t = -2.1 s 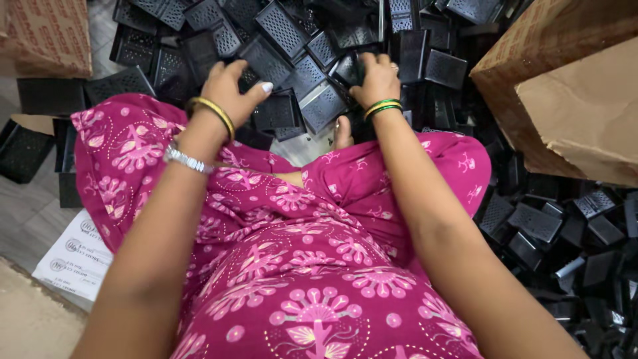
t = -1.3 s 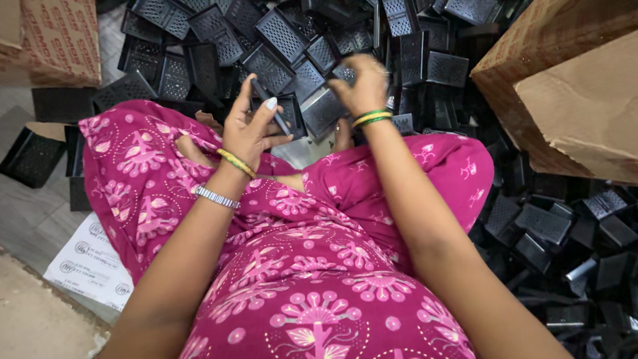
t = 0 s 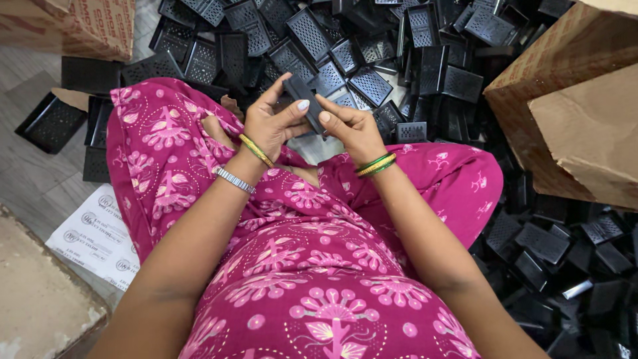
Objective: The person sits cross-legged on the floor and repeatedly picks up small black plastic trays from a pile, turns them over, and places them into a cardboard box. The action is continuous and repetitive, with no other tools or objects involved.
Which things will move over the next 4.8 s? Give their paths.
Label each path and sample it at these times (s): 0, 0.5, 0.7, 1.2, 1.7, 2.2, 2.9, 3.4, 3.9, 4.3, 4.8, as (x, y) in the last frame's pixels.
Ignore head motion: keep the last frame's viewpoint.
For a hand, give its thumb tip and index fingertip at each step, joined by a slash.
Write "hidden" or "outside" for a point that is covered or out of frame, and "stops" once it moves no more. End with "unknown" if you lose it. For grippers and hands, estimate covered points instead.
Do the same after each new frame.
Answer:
black perforated plastic tray: (301, 105) (294, 102) (297, 104) (308, 109) (315, 119) (336, 108) hidden hidden hidden hidden hidden
black plastic tray: (308, 101) (307, 99) (304, 100) (315, 107) (321, 116) (342, 105) hidden hidden hidden hidden hidden
black perforated plastic tray: (371, 86) (371, 86) (371, 86) (371, 86) (371, 86) (371, 86) (371, 86) (368, 82) (283, 96) (276, 97) (275, 97)
black plastic tray: (344, 112) (344, 112) (344, 112) (344, 112) (344, 112) (344, 112) (344, 112) (344, 112) (334, 107) (327, 104) (328, 106)
left hand: (300, 104)/(291, 75) (296, 102)/(285, 75) (299, 105)/(289, 73) (313, 118)/(301, 77) (307, 112)/(305, 84) (318, 121)/(312, 90) (302, 99)/(300, 89) (307, 109)/(309, 103) (287, 98)/(293, 91) (270, 90)/(270, 69) (248, 81)/(259, 62)
right hand: (324, 117)/(318, 100) (323, 118)/(320, 98) (318, 118)/(314, 101) (323, 128)/(315, 102) (327, 113)/(320, 105) (375, 107)/(371, 93) (399, 68)/(400, 59) (379, 87)/(384, 76) (330, 114)/(322, 99) (337, 110)/(328, 88) (340, 116)/(336, 86)

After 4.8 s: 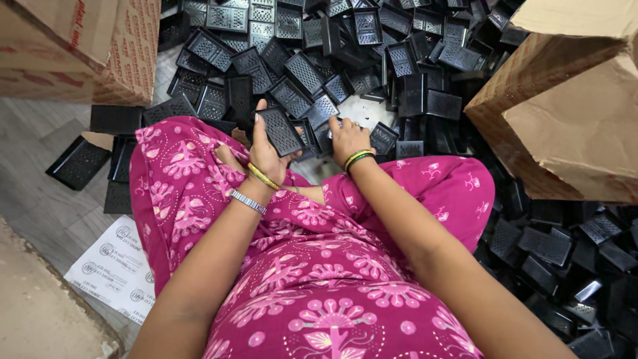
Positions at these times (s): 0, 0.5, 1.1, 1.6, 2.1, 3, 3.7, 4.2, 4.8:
black perforated plastic tray: (280, 131) (284, 127) (310, 135) (316, 140) hidden hidden hidden hidden hidden
black plastic tray: (327, 137) (325, 123) (316, 134) (318, 139) hidden hidden hidden hidden hidden
black perforated plastic tray: hidden hidden (365, 119) (365, 119) (365, 119) hidden (341, 155) (311, 117) (310, 138)
black plastic tray: (383, 138) (383, 138) (383, 138) (383, 138) (383, 138) (383, 138) (364, 124) (350, 113) (317, 132)
left hand: (254, 119)/(264, 102) (274, 119)/(270, 107) (310, 137)/(301, 113) (293, 127)/(298, 120) (284, 117)/(291, 117) (298, 128)/(308, 136) (348, 179)/(354, 146) (313, 125)/(309, 110) (303, 126)/(299, 118)
right hand: (339, 146)/(333, 119) (329, 143)/(336, 121) (324, 139)/(319, 127) (325, 151)/(319, 134) unknown

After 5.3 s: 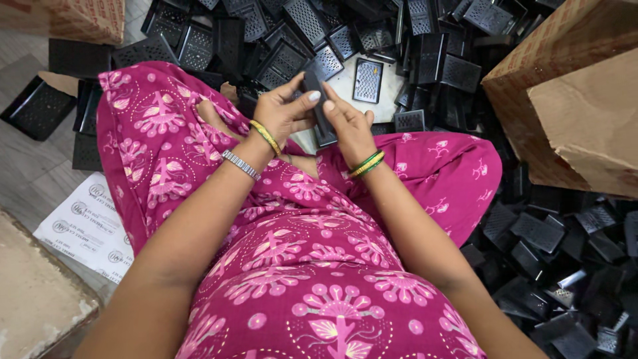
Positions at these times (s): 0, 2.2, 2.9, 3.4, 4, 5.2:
black perforated plastic tray: (368, 81) (368, 81) (307, 102) (292, 96) (292, 84) (324, 124)
black perforated plastic tray: (326, 135) (326, 135) (326, 135) (320, 114) (323, 90) (333, 118)
left hand: (311, 95)/(308, 76) (289, 85)/(293, 86) (308, 96)/(305, 90) (297, 91)/(281, 79) (295, 86)/(286, 67) (317, 120)/(319, 102)

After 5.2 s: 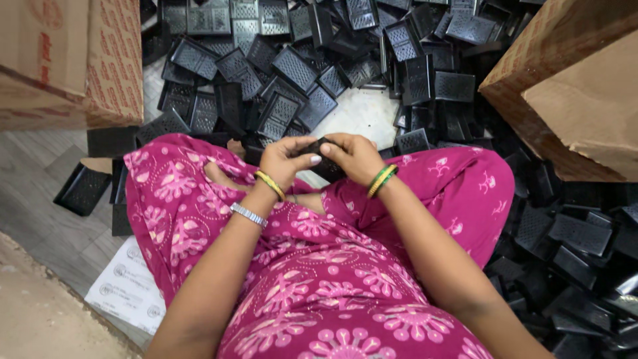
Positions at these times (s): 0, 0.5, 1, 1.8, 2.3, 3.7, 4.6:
black perforated plastic tray: hidden hidden hidden (282, 118) (291, 111) (293, 97) (293, 97)
black perforated plastic tray: hidden hidden hidden hidden hidden (358, 123) (310, 130)
black plastic tray: hidden hidden hidden hidden hidden (362, 91) (317, 121)
left hand: (315, 158)/(314, 141) (309, 140)/(312, 131) (272, 115)/(272, 109) (301, 130)/(280, 117) (296, 127)/(278, 115) (307, 130)/(303, 123) (304, 127)/(297, 104)
right hand: (326, 150)/(321, 145) (334, 137)/(326, 132) unknown

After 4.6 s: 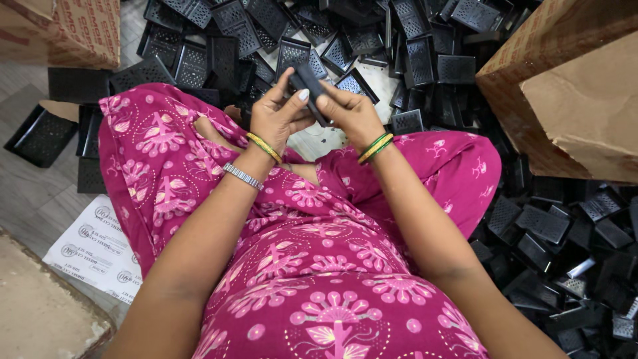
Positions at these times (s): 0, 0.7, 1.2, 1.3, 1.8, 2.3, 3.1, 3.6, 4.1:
black perforated plastic tray: (305, 99) (301, 98) (308, 101) (309, 100) (330, 120) hidden hidden hidden hidden
black plastic tray: (314, 90) (309, 93) (314, 99) (316, 97) (333, 117) hidden hidden hidden hidden
black perforated plastic tray: (357, 88) (357, 88) (357, 88) (357, 88) (357, 88) (357, 88) (318, 105) (281, 102) (285, 105)
black plastic tray: hidden hidden hidden hidden hidden hidden hidden (270, 6) (301, 73)
left hand: (300, 95)/(292, 70) (296, 93)/(285, 67) (304, 100)/(296, 74) (298, 95)/(294, 72) (307, 107)/(310, 99) (280, 85)/(287, 89) (304, 104)/(304, 104) (294, 100)/(287, 96) (301, 105)/(290, 98)
right hand: (323, 100)/(317, 84) (319, 100)/(313, 88) (311, 120)/(311, 87) (308, 123)/(310, 86) (338, 109)/(337, 87) (614, 46)/(626, 44) (333, 107)/(328, 96) (260, 31)/outside (309, 87)/(311, 40)

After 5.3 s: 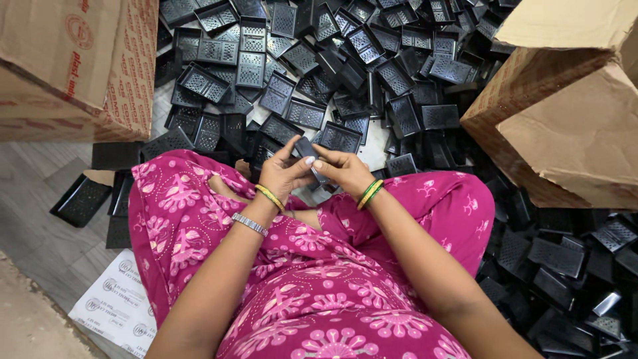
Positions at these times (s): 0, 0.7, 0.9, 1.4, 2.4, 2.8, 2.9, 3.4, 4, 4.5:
black perforated plastic tray: (306, 163) (323, 174) (333, 169) hidden hidden hidden hidden hidden hidden hidden
black plastic tray: (312, 159) (326, 170) (335, 166) hidden hidden hidden hidden hidden hidden hidden
black perforated plastic tray: (340, 139) (340, 139) (340, 139) (340, 139) (321, 153) (311, 181) (312, 160) (312, 157) stops
black plastic tray: hidden hidden hidden (322, 175) (311, 178) (302, 161) (300, 173) (295, 165) (305, 161) (304, 156)
left hand: (307, 160)/(301, 137) (318, 170)/(320, 162) (320, 172)/(319, 156) (305, 154)/(300, 147) (293, 152)/(299, 150) (307, 155)/(316, 157) (294, 150)/(308, 152) (283, 147)/(290, 135) (303, 158)/(297, 137) (306, 157)/(295, 138)
right hand: (318, 165)/(311, 148) (330, 162)/(330, 153) (345, 154)/(348, 141) (554, 81)/(584, 68) (332, 150)/(337, 138) (317, 168)/(318, 160) (326, 155)/(324, 146) (312, 169)/(316, 144) (316, 167)/(316, 145) (321, 164)/(316, 147)

